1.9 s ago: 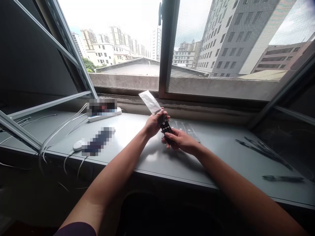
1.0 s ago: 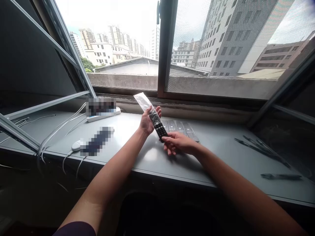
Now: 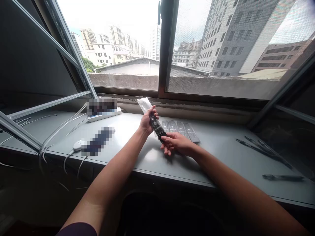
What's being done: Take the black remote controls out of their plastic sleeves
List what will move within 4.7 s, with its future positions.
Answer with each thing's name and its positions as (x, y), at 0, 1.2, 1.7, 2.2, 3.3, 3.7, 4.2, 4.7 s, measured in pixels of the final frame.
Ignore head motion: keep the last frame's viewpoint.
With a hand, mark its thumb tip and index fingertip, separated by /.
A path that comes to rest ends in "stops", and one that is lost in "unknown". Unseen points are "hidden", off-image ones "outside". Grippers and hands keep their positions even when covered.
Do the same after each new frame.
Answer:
black remote control: (157, 127) (158, 128) (160, 126) (162, 124) (158, 125) (161, 124) stops
clear plastic sleeve: (150, 114) (154, 121) (156, 120) (159, 120) (155, 121) (158, 121) (160, 120) (161, 120)
left hand: (154, 107)/(154, 106) (149, 107)/(152, 107) (153, 106)/(156, 109) (157, 108)/(160, 111) (149, 110)/(152, 110) (156, 109)/(156, 109) (159, 110)/(159, 111) (158, 109)/(161, 110)
right hand: (160, 138)/(162, 142) (160, 139)/(160, 138) (160, 136)/(160, 136) (161, 133)/(163, 137) (160, 136)/(163, 140) (162, 130)/(162, 142) stops

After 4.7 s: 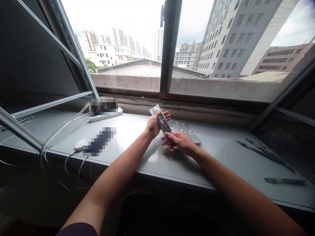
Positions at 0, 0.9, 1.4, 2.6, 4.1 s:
black remote control: (164, 124) (166, 122) (167, 125) (175, 123) (156, 129)
clear plastic sleeve: (162, 121) (164, 120) (167, 123) (176, 121) (156, 128)
left hand: (160, 110)/(163, 111) (164, 110)/(167, 114) (169, 114)/(167, 121) (177, 120)/(181, 125) (161, 126)/(158, 116)
right hand: (164, 133)/(162, 141) (165, 132)/(161, 140) (162, 139)/(162, 145) (174, 129)/(171, 130) (173, 128)/(172, 130)

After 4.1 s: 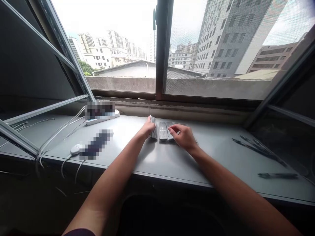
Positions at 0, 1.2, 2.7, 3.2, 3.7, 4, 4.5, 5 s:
black remote control: hidden hidden (188, 133) (183, 125) (168, 137) (164, 132) stops
clear plastic sleeve: hidden hidden (188, 133) (184, 123) (168, 137) (165, 133) stops
left hand: (158, 127)/(155, 117) (167, 130)/(169, 126) (158, 121)/(161, 124) (165, 120)/(166, 117) (168, 119)/(164, 128) (158, 112)/(157, 119) (153, 110)/(157, 116) (156, 111)/(161, 115)
right hand: (169, 129)/(168, 131) (167, 134)/(171, 128) (183, 130)/(189, 127) (182, 118)/(182, 122) (164, 132)/(163, 135) (162, 134)/(163, 138) stops

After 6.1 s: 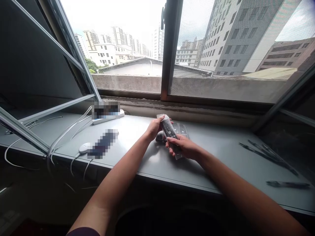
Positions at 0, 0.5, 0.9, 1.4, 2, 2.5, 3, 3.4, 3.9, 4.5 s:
black remote control: (171, 136) (172, 138) (172, 138) (174, 139) (174, 140) (187, 131) (177, 145) (176, 150) (176, 146) (177, 141)
clear plastic sleeve: (170, 135) (170, 134) (169, 132) (170, 131) (161, 123) (155, 123) (161, 122) (157, 129) (161, 124) (140, 136)
left hand: (165, 115)/(170, 120) (166, 118)/(172, 121) (167, 117)/(172, 121) (170, 118)/(174, 123) (159, 114)/(164, 116) (149, 114)/(155, 112) (162, 116)/(169, 118) (154, 115)/(160, 114) (159, 117)/(163, 118) (143, 127)/(140, 120)
right hand: (167, 138)/(169, 141) (167, 137)/(168, 142) (167, 136)/(168, 140) (168, 136)/(169, 140) (168, 137)/(168, 142) (180, 125)/(176, 126) (170, 145)/(163, 144) (170, 154)/(161, 152) (168, 148)/(161, 145) (169, 137)/(164, 138)

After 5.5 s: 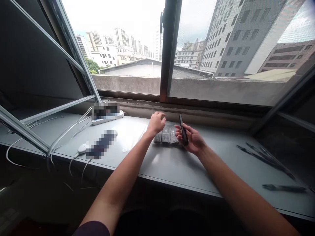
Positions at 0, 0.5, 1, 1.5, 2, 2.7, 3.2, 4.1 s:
left hand: (164, 119)/(167, 117) (166, 123)/(171, 123) (167, 125)/(172, 125) (166, 125)/(171, 125) stops
right hand: (182, 125)/(177, 125) (185, 125)/(177, 124) (186, 124)/(179, 123) (183, 124)/(177, 126) (179, 126)/(175, 125) (179, 127)/(173, 127) (182, 125)/(175, 127) (175, 133)/(175, 128)

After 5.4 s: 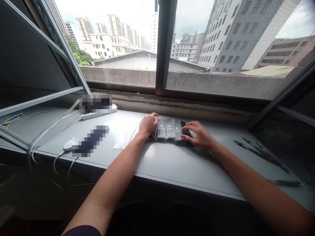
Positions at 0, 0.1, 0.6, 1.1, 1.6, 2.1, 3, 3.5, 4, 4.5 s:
black remote control in plastic sleeve: (178, 130) (178, 130) (178, 130) (178, 130) (176, 130) (175, 123) (174, 135) (176, 135) stops
left hand: (156, 117)/(158, 117) (157, 118)/(159, 118) (163, 117)/(165, 117) (173, 124)/(175, 124) (173, 124)/(176, 124) (173, 116)/(172, 112) (170, 111)/(172, 120) (171, 112)/(172, 121) (175, 116)/(174, 124) (175, 115)/(173, 125)
right hand: (182, 136)/(181, 131) (180, 140)/(179, 135) (178, 142)/(181, 143) (179, 141)/(181, 141) (181, 134)/(183, 136) (180, 134)/(182, 134) (173, 142)/(172, 143) (173, 137)/(172, 139) stops

